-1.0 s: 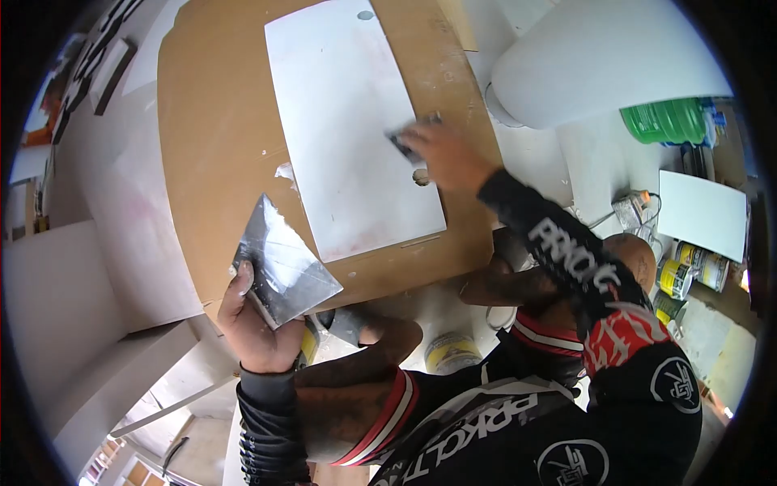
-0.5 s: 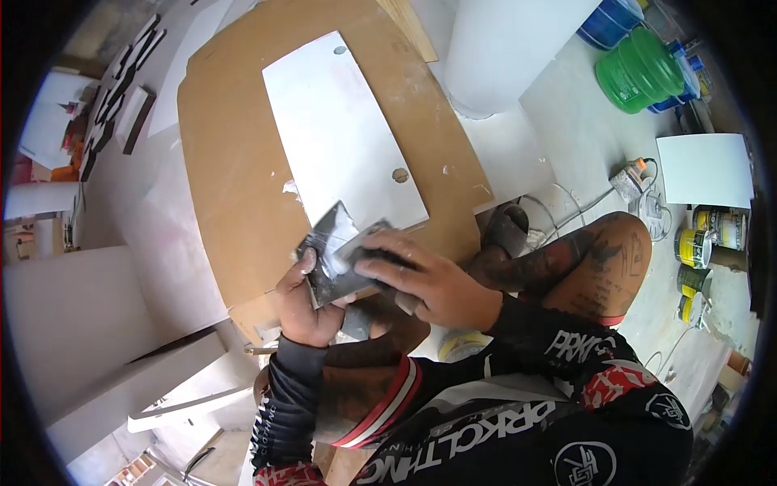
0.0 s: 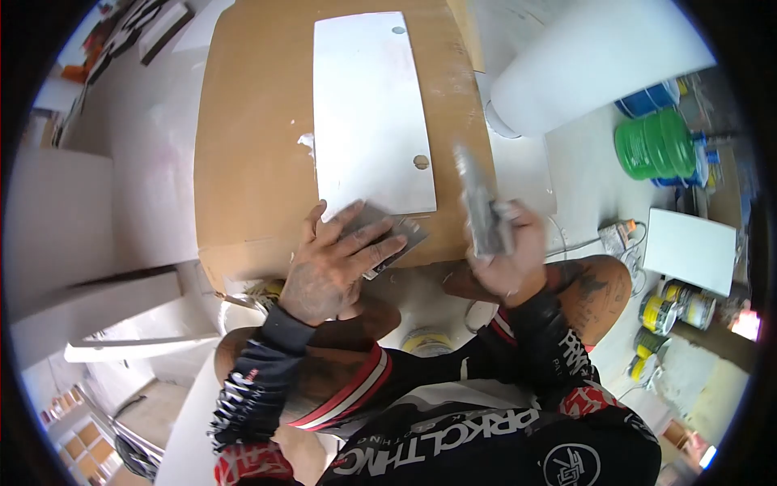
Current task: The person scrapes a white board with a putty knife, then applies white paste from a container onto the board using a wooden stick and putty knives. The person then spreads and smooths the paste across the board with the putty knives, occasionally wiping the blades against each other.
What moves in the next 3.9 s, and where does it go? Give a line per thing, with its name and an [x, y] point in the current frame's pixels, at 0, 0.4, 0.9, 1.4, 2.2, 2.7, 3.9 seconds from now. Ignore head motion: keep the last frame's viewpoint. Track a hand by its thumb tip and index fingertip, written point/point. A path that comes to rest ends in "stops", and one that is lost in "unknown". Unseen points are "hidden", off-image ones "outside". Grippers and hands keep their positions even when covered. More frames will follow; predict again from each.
wide metal putty blade with white paste: [386, 236] [342, 232] [353, 240] [356, 236] [342, 202] [319, 166] [289, 185]
small metal putty knife: [478, 207] [426, 119] [426, 170] [419, 149] [436, 172] [465, 173] [410, 31]
left hand: [357, 263]/[391, 231] [309, 262]/[337, 224] [324, 265]/[348, 225] [328, 264]/[351, 227] [315, 193]/[330, 180] [308, 187]/[308, 155] [251, 177]/[269, 168]
right hand: [493, 206]/[472, 191] [440, 122]/[426, 115] [446, 169]/[423, 157] [440, 152]/[416, 140] [454, 178]/[429, 164] [462, 194]/[463, 175] [406, 42]/[414, 37]

